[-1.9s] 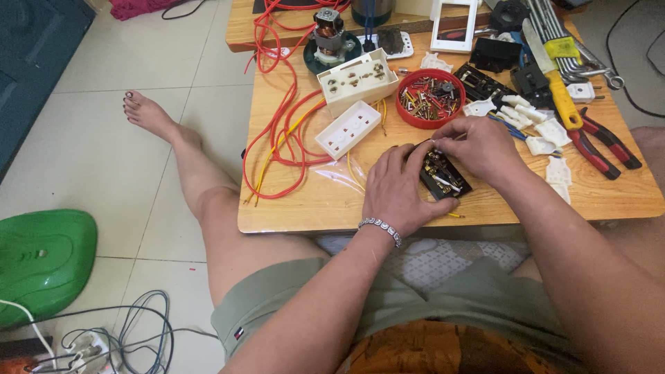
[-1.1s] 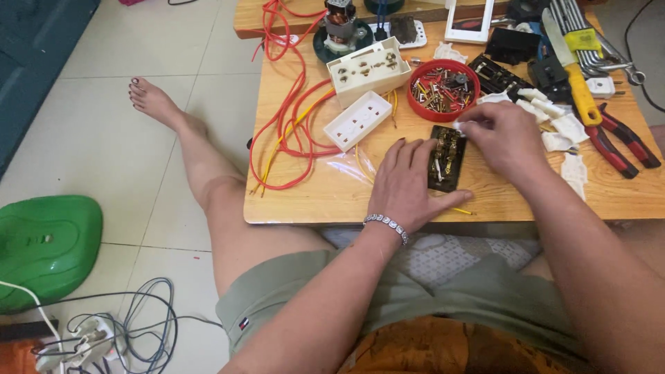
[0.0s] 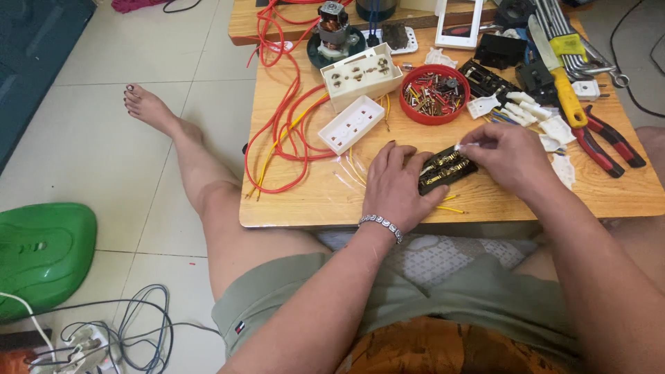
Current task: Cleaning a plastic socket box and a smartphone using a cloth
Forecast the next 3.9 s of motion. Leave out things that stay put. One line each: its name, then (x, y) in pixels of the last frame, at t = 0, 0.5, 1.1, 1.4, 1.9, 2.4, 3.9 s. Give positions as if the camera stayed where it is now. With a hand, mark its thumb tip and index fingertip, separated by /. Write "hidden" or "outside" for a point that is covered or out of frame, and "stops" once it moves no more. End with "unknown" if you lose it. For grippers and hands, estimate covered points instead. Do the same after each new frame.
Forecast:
small white cleaning cloth: (460, 148) (458, 143) (474, 154) (473, 157) (464, 161) (441, 176) (439, 176)
left hand: (443, 190)/(428, 156) (445, 192)/(431, 158) (441, 194)/(415, 142) (439, 190)/(411, 160) (437, 190)/(409, 160) (436, 189)/(411, 160) (429, 191)/(411, 158)
right hand: (466, 153)/(468, 148) (460, 146)/(458, 136) (472, 163)/(478, 152) (470, 168)/(475, 156) (467, 172)/(466, 164) (445, 188)/(444, 181) (447, 183)/(444, 176)

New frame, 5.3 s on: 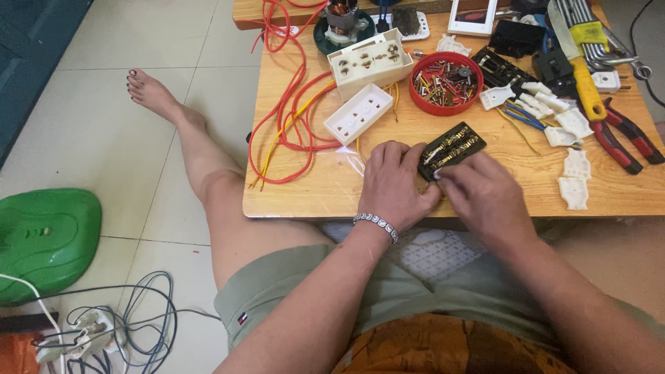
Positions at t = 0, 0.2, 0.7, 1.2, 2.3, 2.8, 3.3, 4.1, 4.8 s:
black plastic socket box: (451, 151) (451, 151) (454, 150) (453, 151) (455, 152) (457, 165) (462, 159) stops
small white cleaning cloth: (437, 178) (433, 178) (469, 162) (473, 128) (494, 131) (483, 196) (484, 179) (484, 159) (492, 148)
left hand: (432, 187)/(423, 148) (432, 187)/(422, 147) (433, 184)/(423, 144) (439, 178)/(422, 146) (421, 170)/(413, 139) (452, 180)/(419, 131) (457, 192)/(440, 150) (457, 189)/(446, 153) (457, 189)/(445, 152)
right hand: (446, 182)/(441, 178) (439, 185)/(434, 181) (480, 173)/(476, 160) (480, 129)/(480, 124) (497, 129)/(490, 123) (488, 202)/(491, 197) (498, 179)/(490, 171) (489, 159)/(494, 159) (492, 157)/(497, 147)

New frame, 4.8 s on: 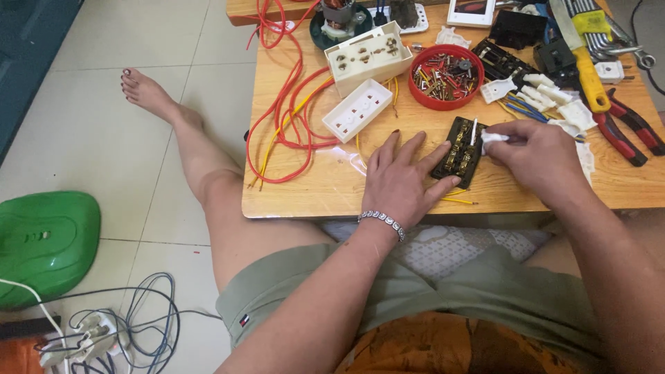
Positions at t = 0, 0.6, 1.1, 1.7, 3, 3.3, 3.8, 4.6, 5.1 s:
small white cleaning cloth: (492, 139) (490, 137) (483, 155) (486, 147) (487, 125) (482, 162) (481, 115) (484, 147) (474, 137)
left hand: (457, 182)/(444, 145) (455, 182)/(443, 144) (455, 182)/(444, 145) (454, 180)/(442, 144) (454, 179)/(441, 143) (455, 181)/(442, 143) (457, 183)/(441, 144) (449, 181)/(442, 144) (467, 196)/(448, 129)
right hand: (492, 149)/(497, 138) (490, 143)/(494, 135) (482, 161)/(482, 153) (485, 153)/(486, 147) (487, 130)/(493, 124) (483, 167)/(484, 162) (484, 117)/(485, 112) (493, 145)/(489, 145) (477, 132)/(480, 130)

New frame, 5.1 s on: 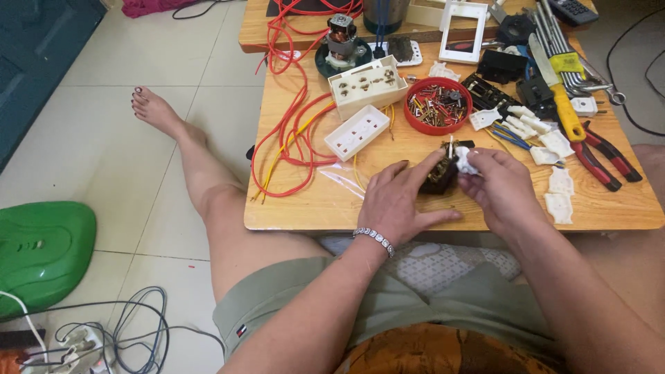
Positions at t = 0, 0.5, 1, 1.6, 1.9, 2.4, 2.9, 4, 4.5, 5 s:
small white cleaning cloth: (465, 160) (435, 163) (442, 149) (450, 137) (437, 154) (447, 139) (430, 166) (468, 126) (478, 126) (465, 130)
left hand: (459, 215)/(442, 152) (435, 196)/(432, 167) (435, 193)/(431, 159) (439, 192)/(432, 154) (439, 192)/(430, 157) (437, 191)/(430, 154) (435, 192)/(428, 162) (438, 190)/(428, 153) stops
right hand: (469, 155)/(471, 154) (436, 172)/(438, 159) (443, 157)/(450, 148) (454, 139)/(457, 135) (441, 157)/(448, 152) (453, 142)/(457, 135) (434, 171)/(438, 165) (475, 127)/(471, 132) (490, 124)/(486, 119) (467, 131)/(472, 125)

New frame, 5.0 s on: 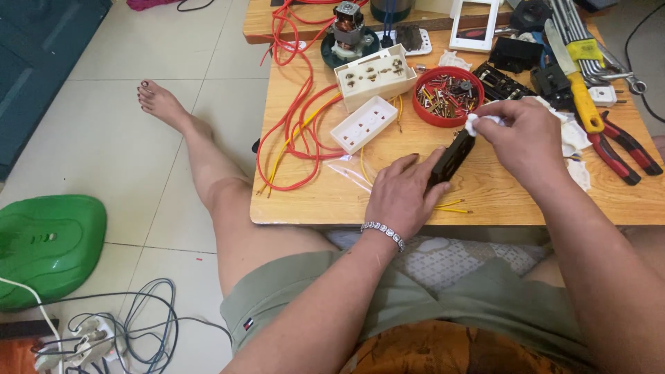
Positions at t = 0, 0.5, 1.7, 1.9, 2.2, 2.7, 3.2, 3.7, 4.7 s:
small white cleaning cloth: (476, 124) (433, 172) (466, 127) (464, 137) (477, 140) (462, 141) (464, 139) (460, 136) (442, 147)
right hand: (478, 124)/(483, 118) (437, 177)/(434, 166) (466, 131)/(469, 124) (465, 143)/(468, 133) (480, 139)/(485, 136) (470, 153)/(469, 138) (468, 150)/(466, 137) (465, 145)/(468, 138) (447, 157)/(448, 148)

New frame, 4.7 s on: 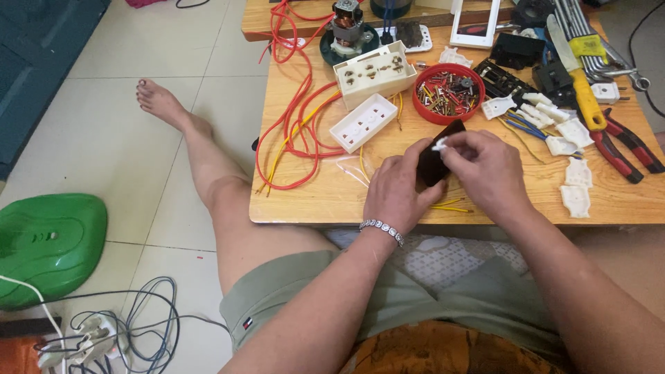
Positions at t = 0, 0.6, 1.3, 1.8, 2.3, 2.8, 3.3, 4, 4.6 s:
small white cleaning cloth: (441, 145) (449, 158) (467, 148) (452, 163) (446, 169) (446, 149) (455, 151) (449, 157) (446, 162)
right hand: (446, 156)/(447, 147) (454, 164)/(456, 158) (470, 159)/(473, 147) (459, 169)/(462, 172) (453, 172)/(453, 172) (448, 151)/(448, 141) (460, 155)/(461, 151) (457, 160)/(457, 158) (443, 168)/(446, 163)

